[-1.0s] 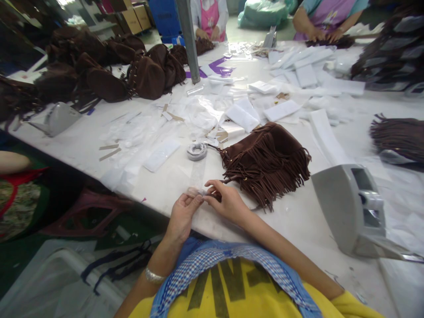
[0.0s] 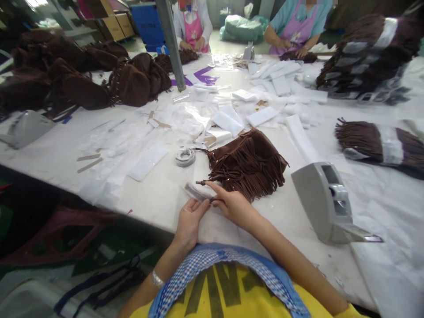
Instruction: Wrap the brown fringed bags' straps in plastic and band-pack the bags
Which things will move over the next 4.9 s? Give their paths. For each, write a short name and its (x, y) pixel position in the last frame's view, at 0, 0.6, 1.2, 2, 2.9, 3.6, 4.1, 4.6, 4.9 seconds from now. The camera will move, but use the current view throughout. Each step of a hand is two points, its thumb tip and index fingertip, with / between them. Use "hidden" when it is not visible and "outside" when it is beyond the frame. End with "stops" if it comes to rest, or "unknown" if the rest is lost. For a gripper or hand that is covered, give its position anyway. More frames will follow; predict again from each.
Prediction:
brown fringed bag: (247, 164) (246, 164) (243, 168) (243, 168) (242, 174) (239, 181) (243, 189) (250, 187) (249, 185)
translucent plastic strap sleeve: (198, 191) (199, 193) (196, 200) (188, 199) (178, 197) (195, 256) (223, 285) (245, 271) (241, 264)
left hand: (208, 200)/(206, 195) (208, 199)/(204, 195) (215, 228)/(217, 223) (226, 214)/(228, 203) (171, 212)/(174, 211) (199, 245)/(205, 239) (226, 253)/(234, 255) (249, 270)/(254, 273) (245, 261)/(248, 262)
right hand: (217, 202)/(207, 183) (234, 207)/(226, 195) (228, 208)/(221, 197) (234, 206)/(225, 197) (190, 203)/(189, 199) (214, 243)/(204, 237) outside/(217, 312) (247, 278)/(255, 267) (245, 275)/(249, 263)

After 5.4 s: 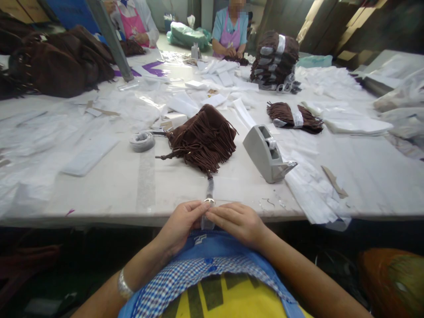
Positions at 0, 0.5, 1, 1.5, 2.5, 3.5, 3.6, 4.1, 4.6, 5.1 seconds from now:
translucent plastic strap sleeve: (209, 210) (209, 210) (216, 208) (218, 203) (200, 200) (192, 202) (195, 203) (198, 198) (190, 195) (182, 196)
left hand: (213, 203)/(219, 207) (209, 196)/(217, 199) (215, 196)/(215, 191) (216, 199)/(220, 193) (198, 200)/(200, 191) (190, 199)/(190, 192) (192, 200)/(193, 194) (192, 196)/(194, 189) (185, 201)/(183, 197) (177, 197)/(179, 199)
right hand: (218, 222)/(205, 215) (222, 217)/(211, 210) (228, 207)/(219, 204) (228, 202)/(218, 198) (206, 201)/(202, 196) (201, 197)/(196, 199) (201, 199)/(199, 197) (200, 200)/(204, 205) (188, 199)/(191, 204) (183, 202)/(188, 192)

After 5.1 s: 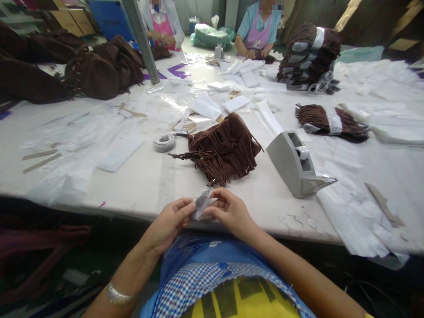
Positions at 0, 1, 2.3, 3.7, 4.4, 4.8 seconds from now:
translucent plastic strap sleeve: (202, 204) (198, 202) hidden (201, 188) (207, 192) hidden
right hand: (204, 211)/(208, 199) (204, 195)/(194, 196) (164, 121)/(162, 117) (321, 166)/(312, 172) (194, 132)/(186, 132) (180, 121)/(182, 117)

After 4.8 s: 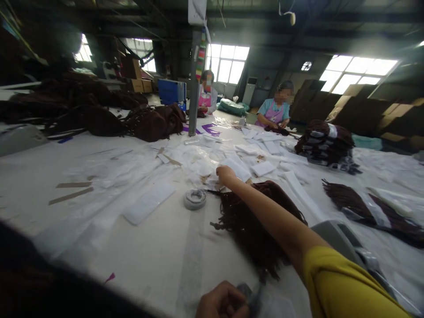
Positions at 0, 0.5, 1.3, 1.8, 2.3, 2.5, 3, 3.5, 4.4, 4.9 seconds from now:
brown fringed bag: hidden hidden (264, 215) (282, 230) (282, 232) (282, 231) (285, 232) (287, 232) (283, 231) (281, 234)
translucent plastic strap sleeve: hidden hidden (248, 289) (261, 305) (258, 300) (263, 306) (271, 300) (275, 302) (269, 297) (269, 306)
brown cardboard strip: hidden (218, 181) (272, 243) outside outside (263, 310) hidden hidden (272, 305) outside
right hand: (213, 177)/(214, 173) (216, 180)/(218, 178) (284, 251)/(273, 247) outside outside (265, 317)/outside (266, 311)/outside (277, 316)/(258, 311) outside/(260, 293) outside/(266, 305)

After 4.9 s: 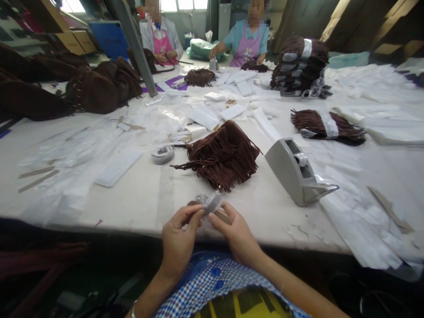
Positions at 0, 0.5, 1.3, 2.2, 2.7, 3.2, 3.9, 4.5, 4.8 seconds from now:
brown fringed bag: (223, 155) (226, 159) (228, 161) (229, 162) (228, 161) (227, 161) (228, 164) stops
translucent plastic strap sleeve: (211, 203) (220, 214) (224, 216) (227, 216) (223, 216) (221, 218) (228, 222) (228, 225) (229, 220)
brown cardboard strip: (213, 209) (214, 216) (214, 218) (230, 226) (226, 227) (230, 228) hidden hidden hidden
left hand: (203, 212)/(203, 207) (215, 224)/(213, 219) (218, 226)/(216, 220) (221, 224)/(216, 217) (218, 222)/(211, 215) (215, 221)/(210, 215) (223, 230)/(222, 224) (221, 229)/(221, 223) (225, 229)/(221, 218)
right hand: (211, 215)/(210, 203) (223, 228)/(215, 216) (225, 227)/(222, 215) (229, 226)/(227, 218) (226, 230)/(223, 223) (238, 227)/(228, 223) (228, 233)/(230, 228) (228, 235)/(224, 230) (227, 229)/(229, 231)

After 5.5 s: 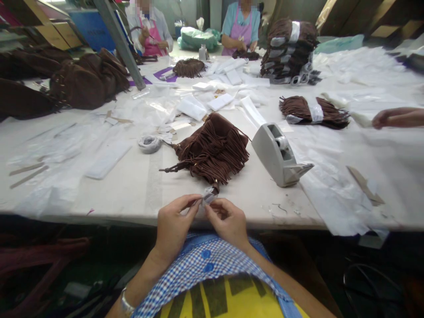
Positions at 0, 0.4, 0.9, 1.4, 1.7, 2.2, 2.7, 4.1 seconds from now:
translucent plastic strap sleeve: (207, 198) (207, 192) (214, 182) (218, 182) (220, 179) (218, 182) (218, 182) (220, 185)
left hand: (199, 202)/(201, 198) (201, 201)/(204, 197) (205, 204)/(214, 187) (216, 195)/(213, 187) (219, 191)/(212, 184) (218, 193)/(210, 186) (217, 192)/(210, 184) (220, 196)/(218, 189)
right hand: (206, 207)/(206, 206) (207, 201)/(208, 203) (212, 194)/(209, 190) (219, 191)/(215, 188) (233, 183)/(230, 181) (303, 157)/(298, 162) (320, 170)/(313, 174) (224, 194)/(222, 198)

